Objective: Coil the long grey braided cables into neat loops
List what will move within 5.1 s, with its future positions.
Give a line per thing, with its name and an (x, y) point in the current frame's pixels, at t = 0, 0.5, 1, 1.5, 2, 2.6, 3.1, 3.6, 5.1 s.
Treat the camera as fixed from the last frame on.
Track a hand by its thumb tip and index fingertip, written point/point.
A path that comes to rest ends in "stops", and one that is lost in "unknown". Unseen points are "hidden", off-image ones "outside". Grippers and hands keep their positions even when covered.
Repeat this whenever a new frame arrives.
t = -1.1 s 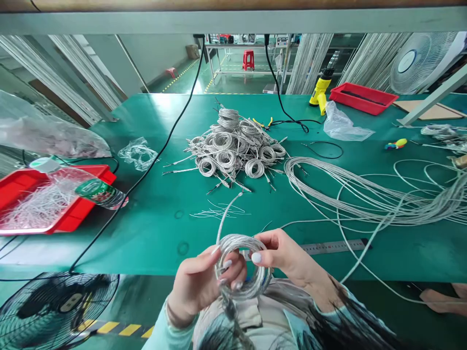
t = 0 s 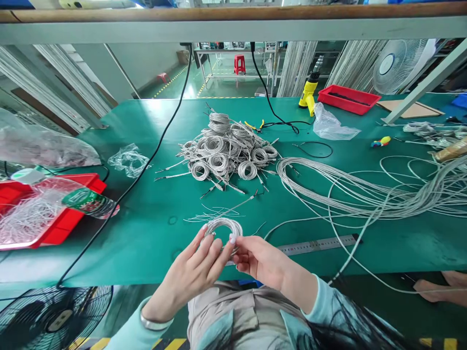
grey braided cable: (223, 236) (192, 232) (137, 253) (195, 245) (227, 252) (232, 253) (230, 252) (206, 246) (222, 245)
thin white twist tie: (260, 227) (253, 234) (249, 237) (230, 252) (233, 242) (237, 231) (236, 226) (256, 202) (256, 202)
left hand: (217, 253)/(233, 243) (181, 233)/(181, 226) (121, 244)/(129, 253) (184, 236)/(182, 238) (221, 238)/(223, 238) (222, 240)/(224, 240) (220, 237)/(221, 236) (197, 233)/(198, 233) (220, 266)/(223, 252)
right hand: (229, 233)/(232, 242) (246, 234)/(243, 244) (257, 231)/(256, 236) (244, 248)/(237, 251) (232, 250)/(230, 257) (239, 240)/(234, 245) (239, 238)/(238, 241) (254, 224)/(258, 202) (230, 239)/(230, 255)

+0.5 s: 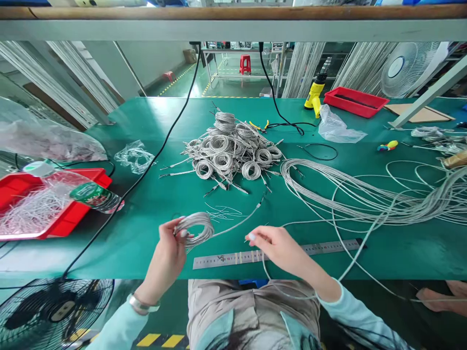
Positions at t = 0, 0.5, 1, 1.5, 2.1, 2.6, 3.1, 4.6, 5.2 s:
grey braided cable: (195, 229) (141, 248) (198, 243) (230, 251) (235, 252) (233, 251) (209, 244) (225, 244) (231, 268)
thin white twist tie: (253, 235) (251, 237) (233, 251) (237, 241) (241, 230) (240, 225) (260, 202) stops
left hand: (184, 230)/(184, 224) (125, 239)/(133, 248) (188, 233)/(185, 235) (224, 237)/(226, 237) (226, 238)/(227, 239) (223, 235)/(224, 234) (200, 231)/(201, 231) (222, 265)/(225, 251) (220, 261)/(228, 229)
right hand: (249, 234)/(245, 243) (259, 231)/(258, 236) (247, 247)/(240, 250) (235, 249)/(233, 256) (242, 240)/(238, 245) (243, 238)/(242, 240) (257, 224)/(261, 202) (233, 238)/(233, 254) (233, 275)/(224, 249)

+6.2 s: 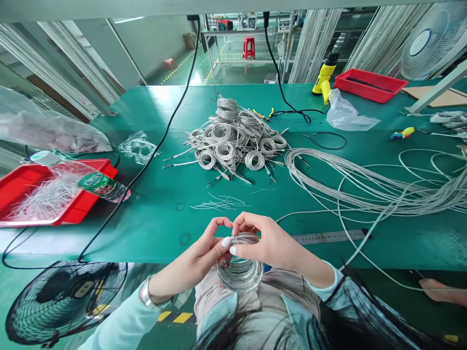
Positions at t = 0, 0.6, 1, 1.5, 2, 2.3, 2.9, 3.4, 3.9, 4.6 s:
grey braided cable: (240, 262) (240, 263) (241, 258) (245, 254) (247, 256) (247, 257) (242, 248) (243, 248) (243, 250) (236, 237)
left hand: (227, 237)/(232, 228) (224, 235)/(224, 233) (228, 230)/(225, 230) (228, 231)/(226, 232) (242, 239)/(237, 237) (242, 228)/(233, 232) (241, 214)/(233, 223) (243, 215)/(235, 224) (242, 215)/(233, 223) (233, 204)/(226, 218)
right hand: (235, 249)/(235, 238) (241, 245)/(240, 235) (246, 241)/(246, 232) (244, 244)/(246, 228) (244, 247)/(242, 234) (243, 238)/(246, 227) (240, 223)/(248, 218) (242, 226)/(249, 216) (243, 232)/(246, 213) (252, 268)/(239, 204)

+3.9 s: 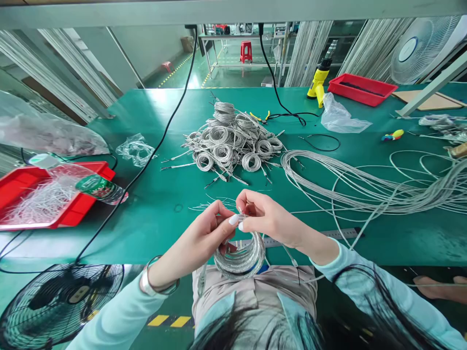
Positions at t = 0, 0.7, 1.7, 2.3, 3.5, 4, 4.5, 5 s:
grey braided cable: (239, 248) (232, 235) (231, 236) (232, 239) (233, 237) (241, 255) (243, 270) (245, 272)
left hand: (238, 214)/(230, 223) (229, 204)/(223, 218) (233, 226)/(223, 216) (229, 223)/(223, 222) (222, 226)/(227, 221) (230, 247)/(220, 243) (229, 262)/(213, 256) (226, 252)/(212, 251)
right hand: (239, 231)/(242, 213) (248, 265)/(235, 204) (255, 234)/(243, 206) (253, 210)/(248, 211) (240, 233)/(228, 210) (240, 257)/(235, 242) (257, 270)/(260, 263) (259, 265)/(267, 257)

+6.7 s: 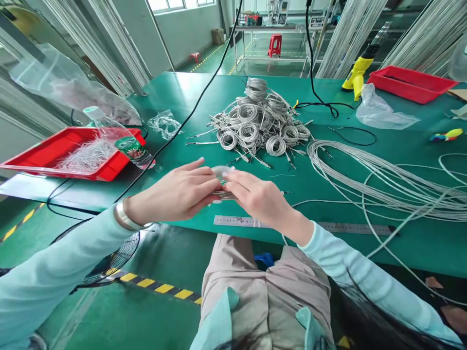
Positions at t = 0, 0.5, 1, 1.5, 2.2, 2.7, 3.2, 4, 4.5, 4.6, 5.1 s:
grey braided cable: (221, 183) (213, 206) (216, 204) (216, 201) (214, 194) (205, 179) (211, 201) (219, 204) stops
left hand: (218, 200)/(218, 195) (215, 222)/(219, 216) (210, 217)/(218, 213) (212, 215)/(218, 212) (197, 185)/(208, 195) (184, 187)/(194, 185) (198, 207)/(206, 207) (202, 218)/(207, 219) (214, 219)/(220, 212) stops
right hand: (232, 190)/(221, 186) (258, 220)/(248, 219) (257, 223)/(250, 219) (270, 225)/(264, 216) (243, 204)/(235, 196) (245, 229)/(241, 213) (251, 220)/(245, 211) (233, 213)/(225, 211) (233, 216)/(224, 209) (236, 218)/(226, 208) (238, 221)/(236, 220)

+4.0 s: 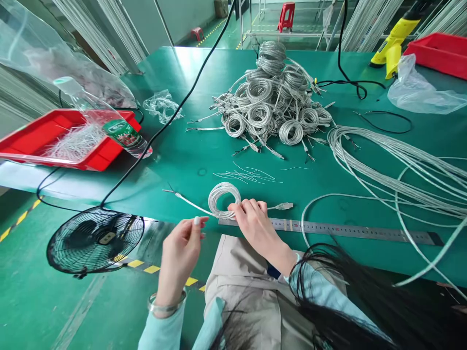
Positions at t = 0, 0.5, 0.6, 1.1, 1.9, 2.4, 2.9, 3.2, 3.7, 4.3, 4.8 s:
grey braided cable: (224, 200) (223, 201) (222, 201) (224, 199) (237, 233) (249, 236) (246, 235) (261, 260) (284, 289) (278, 282) (270, 282)
left hand: (204, 218)/(210, 218) (218, 218)/(225, 210) (217, 216)/(224, 209) (218, 217)/(224, 208) (226, 213)/(231, 228) (247, 221)/(248, 230) (241, 250)/(246, 251) (247, 278)/(254, 280) (271, 314)/(278, 311) (266, 312)/(269, 302) (255, 299)/(256, 296)
right hand: (240, 212)/(231, 208) (241, 215)/(230, 206) (244, 217)/(233, 206) (246, 221)/(243, 219) (263, 215)/(256, 214) (269, 213)/(261, 213) (283, 234)/(276, 226) (288, 223)/(275, 228) (214, 255)/(222, 261) (216, 266)/(233, 267) (212, 256)/(221, 260)

